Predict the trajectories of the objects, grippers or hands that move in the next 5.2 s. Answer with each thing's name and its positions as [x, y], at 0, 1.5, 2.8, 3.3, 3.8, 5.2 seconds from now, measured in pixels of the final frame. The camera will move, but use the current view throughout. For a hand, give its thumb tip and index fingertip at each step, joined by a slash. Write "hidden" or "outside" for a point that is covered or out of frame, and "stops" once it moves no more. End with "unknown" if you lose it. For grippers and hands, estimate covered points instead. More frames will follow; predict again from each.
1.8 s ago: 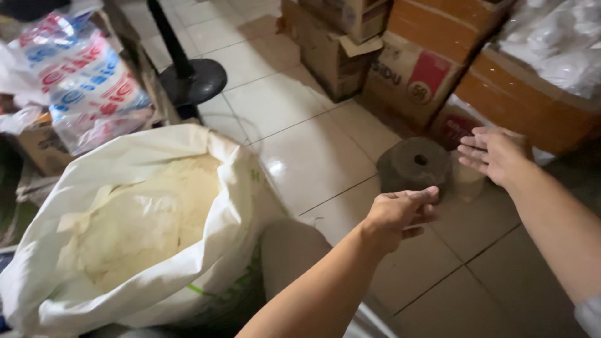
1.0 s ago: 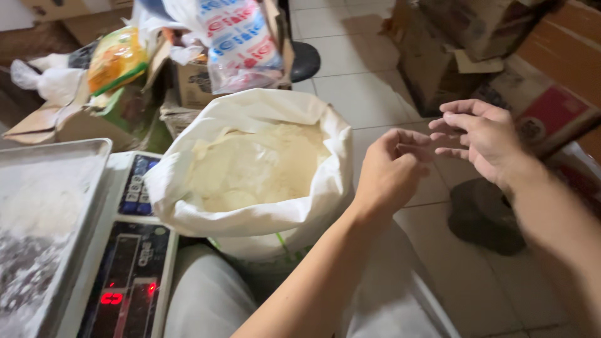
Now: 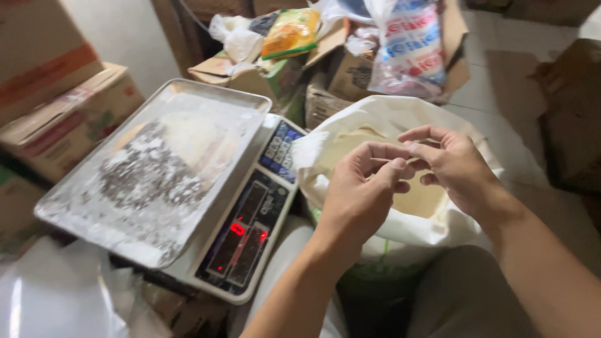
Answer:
small clear plastic bag: hidden hidden [95, 327] [83, 314] [101, 321] [240, 182]
left hand: [402, 159]/[408, 156] [110, 307]/[56, 314] [39, 334]/outside [51, 296]/[1, 319] [87, 306]/[46, 303] [273, 193]/[235, 198]
right hand: [409, 144]/[402, 142] [110, 297]/[104, 291] [69, 298]/[86, 294] [89, 299]/[106, 282] [104, 302]/[125, 292] [236, 178]/[226, 182]

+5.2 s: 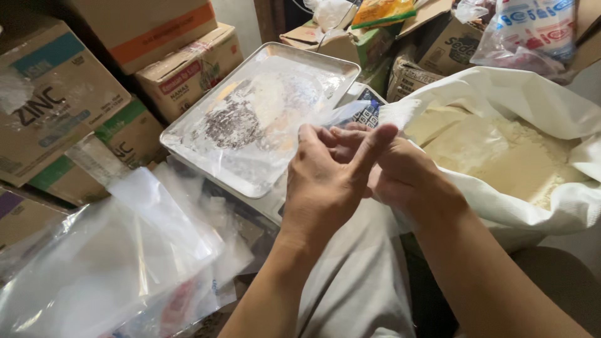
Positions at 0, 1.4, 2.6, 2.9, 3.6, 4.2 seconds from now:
small clear plastic bag: [349, 127] [331, 169] [357, 143] [371, 149] [379, 120] [393, 114]
left hand: [392, 136]/[337, 144] [269, 150]/[273, 150] [317, 105]/[319, 120] [353, 123]/[343, 137] [353, 108]/[334, 85] [364, 102]/[373, 73]
right hand: [345, 124]/[332, 128] [389, 136]/[405, 142] [420, 103]/[409, 96] [421, 96]/[428, 97] [424, 92]/[422, 84] [411, 131]/[415, 78]

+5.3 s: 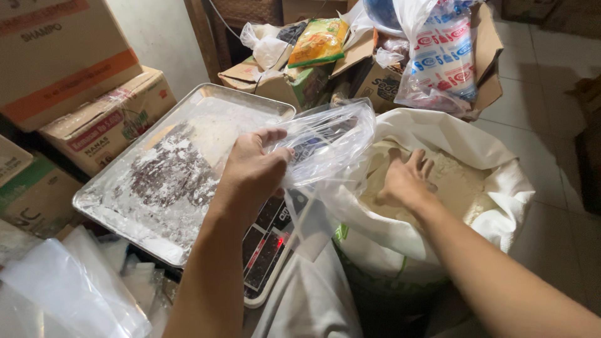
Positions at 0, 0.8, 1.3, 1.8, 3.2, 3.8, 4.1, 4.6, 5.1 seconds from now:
small clear plastic bag: [324, 164] [330, 162] [328, 166] [324, 170] [330, 159] [354, 180] [345, 180] [306, 173] [293, 182]
translucent plastic scoop: [387, 169] [406, 168] [391, 177] [390, 190] [430, 148] [401, 121] [371, 105] [326, 97] [317, 85]
left hand: [289, 150]/[285, 135] [290, 162]/[294, 134] [281, 165]/[306, 144] [274, 168]/[301, 145] [306, 129]/[308, 141] [361, 123]/[377, 120] [333, 124]/[349, 106] [281, 125]/[285, 87] [261, 144]/[264, 105]
right hand: [375, 204]/[395, 150] [420, 188]/[408, 135] [384, 209]/[403, 162] [385, 214]/[401, 200] [467, 136]/[462, 139] [376, 124]/[416, 76] [345, 130]/[373, 59] [310, 136]/[332, 54] [312, 117]/[358, 53]

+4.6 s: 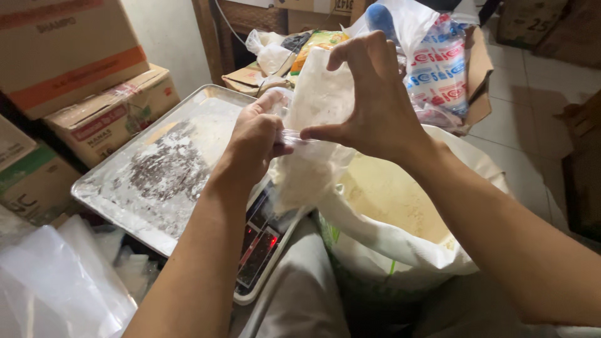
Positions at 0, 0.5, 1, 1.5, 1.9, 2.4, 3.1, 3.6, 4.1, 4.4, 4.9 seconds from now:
small clear plastic bag: [300, 174] [288, 182] [289, 177] [293, 177] [296, 176] [293, 178] [292, 177] [293, 183] [292, 181] [295, 180] [300, 165]
translucent plastic scoop: [324, 101] [317, 90] [352, 116] [424, 159] [446, 156] [433, 167] [418, 187] [390, 207] [383, 208] [377, 199] [406, 159]
left hand: [281, 126]/[286, 91] [260, 143]/[265, 107] [265, 140]/[263, 109] [269, 140]/[268, 107] [273, 142]/[271, 110] [269, 145]/[267, 111] [264, 148]/[262, 111] [263, 151]/[262, 115] [267, 148]/[266, 113] [276, 142]/[279, 109] [300, 117]/[312, 96]
right hand: [308, 137]/[332, 63] [310, 120]/[356, 64] [384, 106]/[401, 117] [436, 152]/[482, 135] [422, 189]/[441, 134] [418, 199]/[429, 148] [404, 203]/[440, 166] [379, 207]/[396, 212] [390, 188]/[385, 198] [402, 192]/[399, 197] [443, 151]/[439, 158]

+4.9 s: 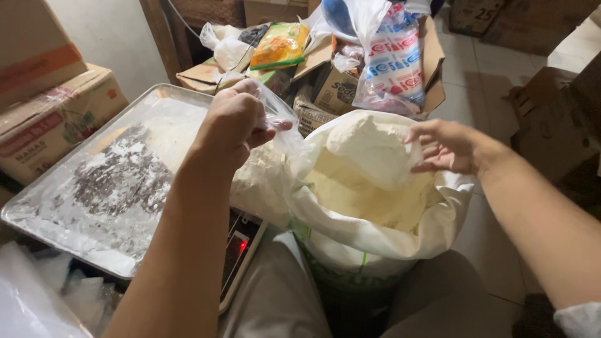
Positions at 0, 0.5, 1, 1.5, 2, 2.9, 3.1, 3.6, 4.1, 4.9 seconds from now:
small clear plastic bag: [266, 164] [277, 163] [281, 166] [264, 163] [262, 161] [268, 183] [270, 195] [269, 212] [269, 212] [268, 207]
translucent plastic scoop: [374, 148] [346, 119] [315, 106] [282, 127] [280, 129] [280, 151] [281, 155] [283, 170] [285, 155] [307, 115]
left hand: [260, 114]/[272, 91] [291, 101]/[299, 94] [286, 106]/[297, 85] [246, 106]/[260, 73] [243, 112]/[257, 75] [247, 141]/[248, 101] [255, 154]/[255, 115] [254, 175]/[254, 135] [250, 177]/[250, 133] [248, 173]/[246, 133]
right hand: [408, 139]/[405, 145] [372, 93]/[377, 96] [293, 96]/[331, 50] [286, 92]/[283, 69] [308, 130]/[299, 138] [259, 135]/[291, 139] [270, 157]/[279, 158] [279, 181]/[272, 151] [272, 176]/[277, 130] [308, 103]/[307, 81]

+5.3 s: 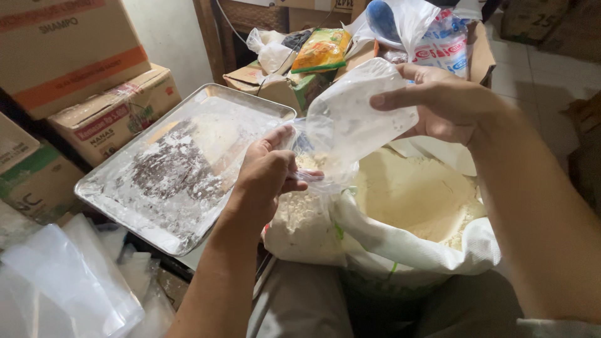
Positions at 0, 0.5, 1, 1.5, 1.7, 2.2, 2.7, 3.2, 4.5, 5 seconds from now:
small clear plastic bag: [308, 207] [305, 206] [309, 199] [306, 193] [306, 196] [306, 195] [306, 198] [303, 198] [305, 200] [307, 201]
translucent plastic scoop: [362, 111] [379, 119] [448, 128] [407, 174] [398, 173] [382, 165] [378, 168] [375, 172] [376, 193] [399, 206]
right hand: [378, 101]/[372, 75] [405, 107]/[388, 95] [482, 118]/[454, 105] [423, 196]/[399, 169] [423, 187]/[391, 169] [399, 169]/[374, 139] [370, 190]/[385, 133] [365, 195]/[377, 139] [386, 210]/[364, 166] [410, 206]/[412, 204]

